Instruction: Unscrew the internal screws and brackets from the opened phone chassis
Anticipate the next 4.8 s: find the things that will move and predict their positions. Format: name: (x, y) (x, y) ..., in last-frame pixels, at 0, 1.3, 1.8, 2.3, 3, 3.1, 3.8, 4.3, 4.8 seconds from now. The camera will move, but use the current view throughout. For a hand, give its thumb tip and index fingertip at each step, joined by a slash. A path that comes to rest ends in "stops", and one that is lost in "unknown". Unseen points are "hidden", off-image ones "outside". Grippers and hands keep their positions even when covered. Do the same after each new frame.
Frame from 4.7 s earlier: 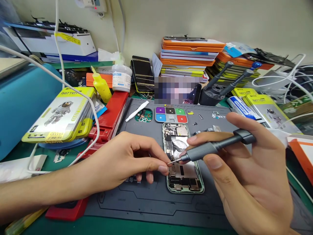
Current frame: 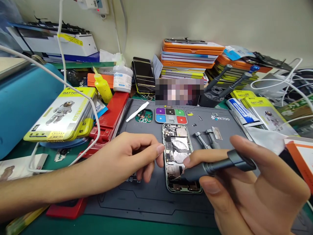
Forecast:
gray precision screwdriver: (211, 168) (206, 174) (206, 173) (194, 168) (187, 168) (188, 168) (216, 169) (203, 152) (200, 150)
left hand: (168, 146)/(159, 167) (167, 149)/(157, 171) (167, 150)/(157, 170) (167, 148)/(158, 171) (168, 153)/(159, 171) (167, 154)/(159, 172) (172, 187)/(182, 188) (174, 186)/(181, 189) (175, 186)/(180, 192)
right hand: (201, 174)/(231, 138) (197, 178)/(199, 151) (198, 177)/(201, 147) (188, 173)/(202, 146) (183, 175)/(192, 152) (185, 175)/(195, 153) (205, 171)/(190, 159) (203, 150)/(217, 114) (204, 150)/(213, 118)

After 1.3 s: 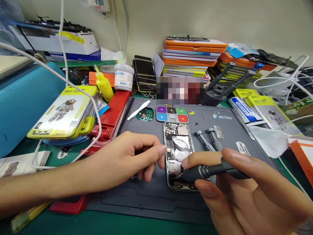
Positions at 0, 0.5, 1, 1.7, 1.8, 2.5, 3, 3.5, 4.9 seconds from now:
gray precision screwdriver: (208, 172) (208, 171) (196, 166) (189, 166) (190, 166) (219, 167) (205, 150) (202, 149) (198, 149)
left hand: (169, 147)/(158, 169) (169, 148)/(159, 168) (169, 147)/(159, 168) (169, 152)/(160, 169) (169, 152)/(160, 170) (173, 185)/(184, 186) (175, 183)/(183, 187) (176, 184)/(182, 190) (173, 187)/(179, 191)
right hand: (199, 176)/(201, 149) (199, 175)/(203, 144) (189, 172)/(205, 143) (185, 174)/(195, 150) (187, 174)/(198, 150) (207, 170)/(191, 157) (205, 148)/(220, 112) (206, 148)/(215, 116) (205, 146)/(210, 118)

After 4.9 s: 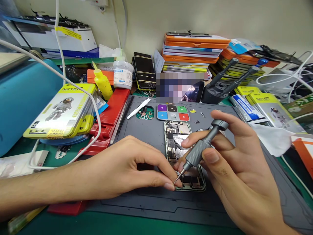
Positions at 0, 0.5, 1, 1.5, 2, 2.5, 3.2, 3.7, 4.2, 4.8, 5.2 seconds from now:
gray precision screwdriver: (202, 148) (202, 148) (199, 150) (199, 150) (199, 151) (198, 151) (203, 152) (214, 144) (220, 139) (216, 139) (213, 138)
left hand: (175, 187)/(182, 191) (176, 185)/(183, 189) (175, 188)/(183, 192) (177, 188)/(184, 192) (176, 188)/(185, 192) (175, 191)/(184, 193) (178, 193)/(184, 194) (174, 171)/(178, 176) (171, 156)/(176, 158) (173, 157)/(177, 161) (174, 157)/(177, 161)
right hand: (208, 145)/(214, 115) (208, 143)/(215, 115) (207, 142)/(211, 115) (205, 142)/(209, 114) (205, 143)/(209, 115) (205, 144)/(208, 116) (207, 145)/(215, 114) (215, 143)/(235, 108) (218, 140)/(243, 113) (216, 138)/(236, 115) (217, 139)/(233, 113)

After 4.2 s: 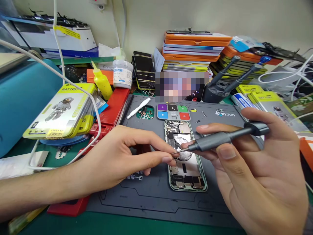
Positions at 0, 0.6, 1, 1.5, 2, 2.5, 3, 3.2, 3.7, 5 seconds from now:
gray precision screwdriver: (222, 139) (218, 139) (215, 138) (211, 139) stops
left hand: (172, 156)/(177, 158) (174, 157)/(177, 161) (175, 157)/(178, 161) (175, 163)/(182, 164) (173, 164)/(180, 168) (174, 165)/(182, 169) (173, 164)/(182, 168) (174, 164)/(181, 168) (175, 166)/(182, 171) (176, 166)/(184, 168)
right hand: (220, 140)/(246, 112) (218, 138)/(238, 114) (219, 139)/(236, 112) (217, 139)/(230, 111) (217, 139)/(228, 111) (220, 140)/(229, 111) (221, 139)/(232, 111) (218, 139)/(229, 111) (221, 141)/(231, 111) (221, 139)/(231, 107)

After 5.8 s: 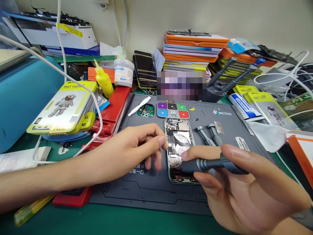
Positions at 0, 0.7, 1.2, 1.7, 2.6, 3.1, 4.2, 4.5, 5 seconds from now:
gray precision screwdriver: (208, 165) (196, 162) (193, 159) (189, 161) (191, 158) (189, 165) (189, 165) (190, 160) (189, 166)
left hand: (170, 137)/(164, 151) (170, 138)/(164, 153) (170, 138)/(165, 154) (170, 140)/(165, 155) stops
right hand: (188, 169)/(195, 150) (187, 170)/(203, 144) (188, 169)/(202, 143) (221, 191)/(190, 141) (203, 171)/(193, 141) (206, 174)/(187, 154) (207, 170)/(193, 146) (203, 170)/(197, 143) (212, 169)/(192, 148)

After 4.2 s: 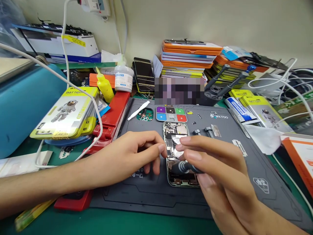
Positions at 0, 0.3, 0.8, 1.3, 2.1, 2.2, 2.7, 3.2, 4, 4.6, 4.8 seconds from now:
gray precision screwdriver: (185, 167) (186, 163) (185, 168) (185, 167) (191, 139) (189, 140) (183, 149) (184, 146) (222, 162) (193, 141) (192, 140)
left hand: (168, 145)/(164, 160) (169, 145)/(164, 160) (169, 146)/(164, 160) (168, 145)/(162, 160) (166, 145)/(165, 158) (166, 145)/(164, 159) (167, 144)/(164, 158) (168, 145)/(164, 158) (170, 160)/(168, 166) (160, 144)/(149, 166) (159, 146)/(148, 167)
right hand: (203, 173)/(187, 149) (199, 172)/(191, 146) (207, 171)/(186, 151) (205, 171)/(182, 149) (184, 153)/(202, 116) (182, 153)/(197, 117) (182, 159)/(183, 131) (183, 161)/(193, 127) (197, 160)/(187, 147) (190, 153)/(201, 119) (189, 154)/(199, 119)

